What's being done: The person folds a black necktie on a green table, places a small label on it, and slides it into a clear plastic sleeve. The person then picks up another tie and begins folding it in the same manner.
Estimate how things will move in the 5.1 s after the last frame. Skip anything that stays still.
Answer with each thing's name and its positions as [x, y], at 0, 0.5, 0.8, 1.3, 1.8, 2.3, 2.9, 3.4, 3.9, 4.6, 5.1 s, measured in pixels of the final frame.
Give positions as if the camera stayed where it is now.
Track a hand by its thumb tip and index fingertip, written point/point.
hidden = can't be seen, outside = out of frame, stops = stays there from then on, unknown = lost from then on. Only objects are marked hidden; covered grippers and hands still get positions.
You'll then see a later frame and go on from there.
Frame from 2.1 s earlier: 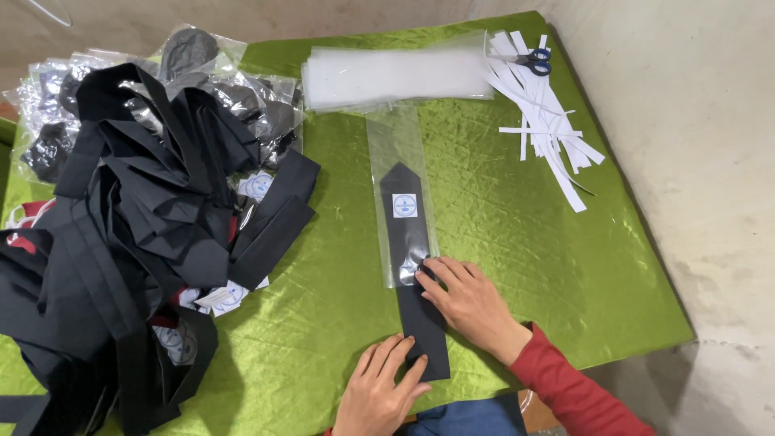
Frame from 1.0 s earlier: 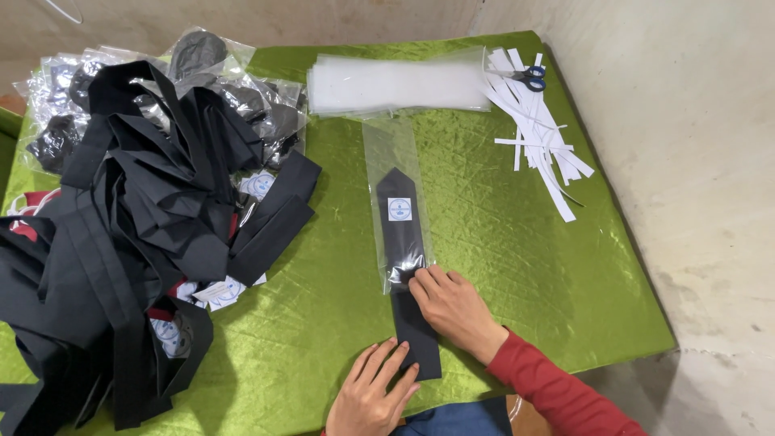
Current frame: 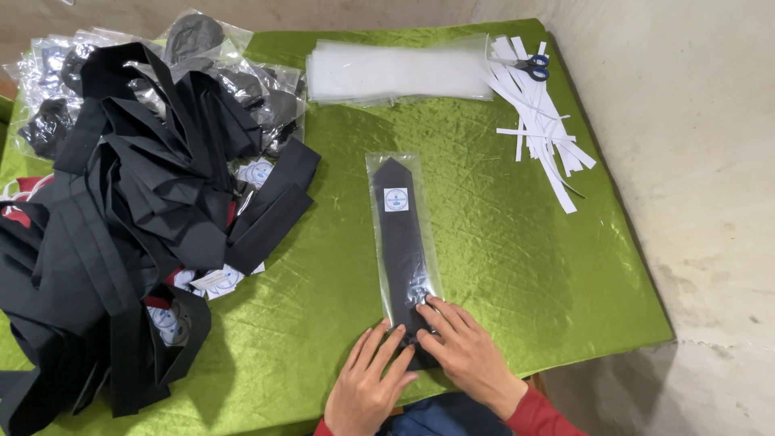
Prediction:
black necktie with white label: [404, 260] [401, 258] [403, 258] [404, 257] [407, 260] [448, 320] [414, 242] [408, 236] [411, 240] [416, 237] [417, 236]
clear plastic sleeve: [403, 242] [399, 240] [399, 241] [401, 241] [405, 246] [431, 321] [414, 256] [410, 246] [411, 249] [416, 247] [418, 247]
left hand: [421, 372]/[412, 345] [411, 364]/[412, 356] [410, 362]/[407, 355] [410, 364]/[408, 349] [413, 362]/[411, 351] [399, 291]/[393, 247] [432, 222]/[420, 192] [393, 203]/[388, 173] [389, 206]/[385, 170] stops
right hand: [431, 338]/[424, 334] [443, 331]/[428, 334] [437, 337]/[423, 334] [412, 368]/[410, 336] [421, 351]/[413, 331] [558, 365]/[515, 356] [478, 161]/[447, 152] [434, 186]/[437, 157] [437, 182]/[444, 157] stops

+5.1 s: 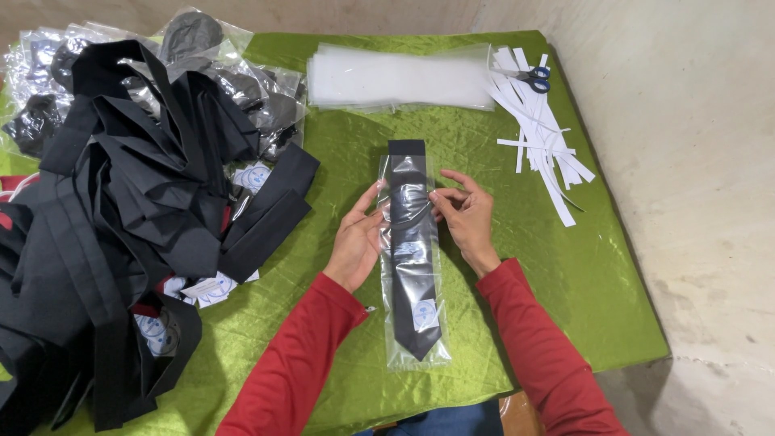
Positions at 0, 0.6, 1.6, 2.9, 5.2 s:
black necktie with white label: [412, 248] [421, 248] [569, 241] [545, 224] [545, 224]
clear plastic sleeve: [413, 260] [420, 260] [573, 255] [551, 235] [551, 235]
plain black necktie: [269, 213] [269, 213] [269, 213] [263, 199] [287, 78]
left hand: [382, 216]/[383, 182] [395, 215]/[399, 182] [358, 195]/[365, 177] [264, 192]/[257, 186] unknown
right hand: [431, 196]/[443, 170] [433, 195]/[448, 162] [583, 185]/[588, 165] [444, 230]/[441, 226] [331, 293]/[335, 286]

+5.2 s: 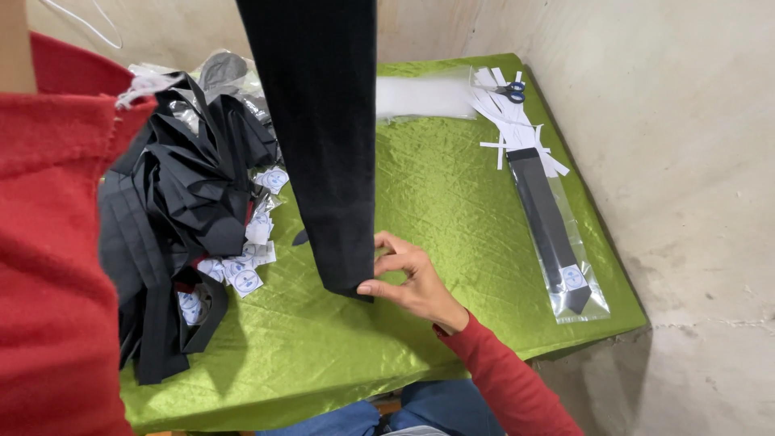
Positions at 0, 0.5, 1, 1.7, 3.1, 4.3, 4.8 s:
plain black necktie: [317, 109] [215, 153] [254, 272] [282, 316] [278, 306] [253, 406] [267, 390]
right hand: [355, 290]/[359, 283] [354, 231]/[350, 221] [452, 208]/[446, 203] [442, 191]/[452, 199] [461, 190]/[460, 183] [412, 223]/[430, 213] [475, 170]/[485, 173]

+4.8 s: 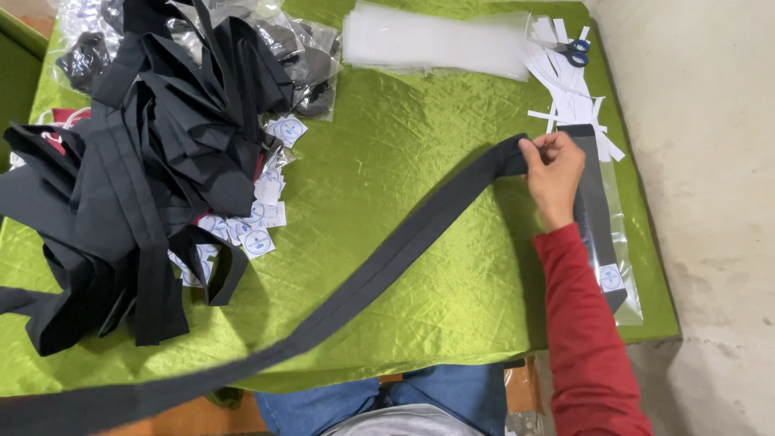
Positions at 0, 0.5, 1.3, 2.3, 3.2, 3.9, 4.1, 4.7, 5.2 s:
plain black necktie: [272, 355] [230, 261] [281, 226] [273, 240] [285, 222] [334, 226] [351, 206] [396, 201] [404, 203]
right hand: [523, 143]/[533, 148] [542, 132]/[558, 117] [514, 160]/[517, 144] [482, 185]/[464, 166] [542, 179]/[518, 175] [500, 202]/[481, 184] [540, 196]/[513, 183] [497, 206]/[488, 195] [556, 192]/[538, 170]

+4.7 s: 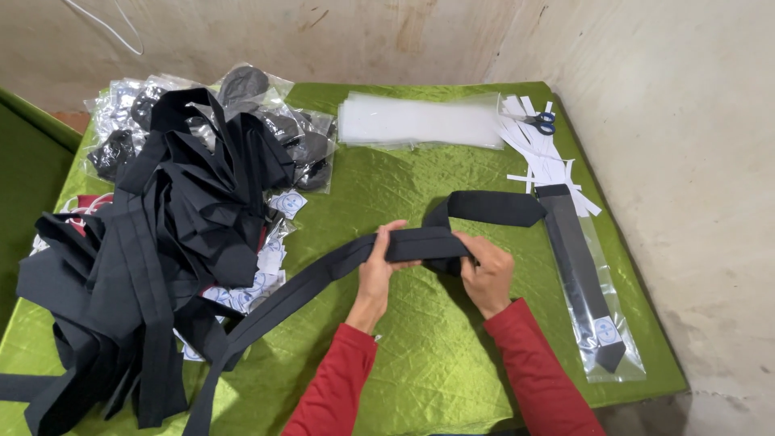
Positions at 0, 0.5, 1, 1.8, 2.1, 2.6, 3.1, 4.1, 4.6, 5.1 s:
plain black necktie: [369, 247] [373, 247] [381, 243] [504, 242] [512, 246] [475, 253] [470, 258] [461, 263] [467, 261] [491, 255]
left hand: [383, 226]/[403, 222] [175, 256]/[217, 237] outside/[50, 247] [375, 217]/[395, 193] [392, 228]/[422, 212] [369, 232]/[390, 237] [349, 243]/[359, 251] [312, 255]/[334, 273] [324, 258]/[339, 273] [317, 246]/[339, 251]
right hand: [463, 248]/[453, 238] [513, 232]/[493, 213] [540, 223]/[543, 203] [446, 262]/[459, 213] [448, 254]/[440, 237] [494, 245]/[486, 232] [482, 256]/[478, 250] [478, 262]/[469, 260] [492, 261]/[483, 255] [541, 238]/[535, 230]

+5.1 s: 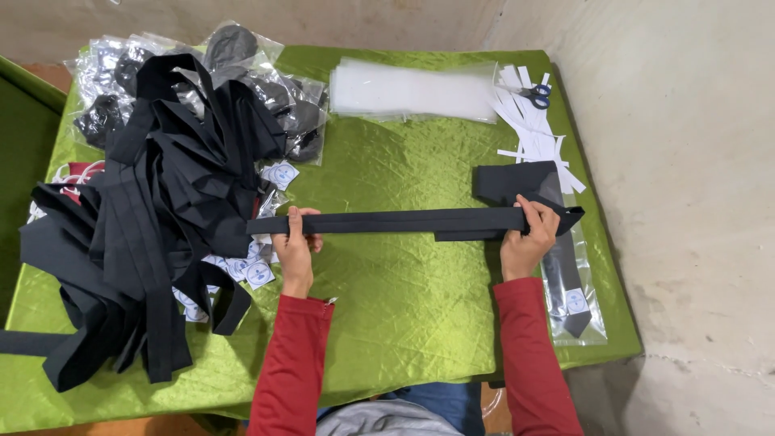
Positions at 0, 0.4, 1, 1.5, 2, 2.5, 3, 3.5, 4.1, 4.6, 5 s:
plain black necktie: [472, 222] [471, 222] [454, 224] [470, 227] [472, 226] [476, 224] [470, 222] [463, 226] [449, 220] [397, 244] [378, 246]
left hand: [294, 208]/[317, 214] [285, 211]/[315, 211] [303, 205]/[329, 202] [349, 224]/[349, 211] [360, 220]/[363, 238] [362, 216]/[370, 226] [370, 223]/[375, 218] [365, 223]/[362, 211] [349, 214]/[356, 195] [363, 214]/[363, 199] [331, 207]/[341, 206]
right hand: [524, 205]/[519, 197] [526, 207]/[524, 198] [457, 230]/[452, 210] [399, 243]/[399, 224] [381, 240]/[396, 259] [380, 241]/[379, 254] [386, 239]/[386, 244] [382, 248]/[385, 255] [392, 239]/[391, 241] [384, 247]/[388, 258] [387, 245]/[386, 249]

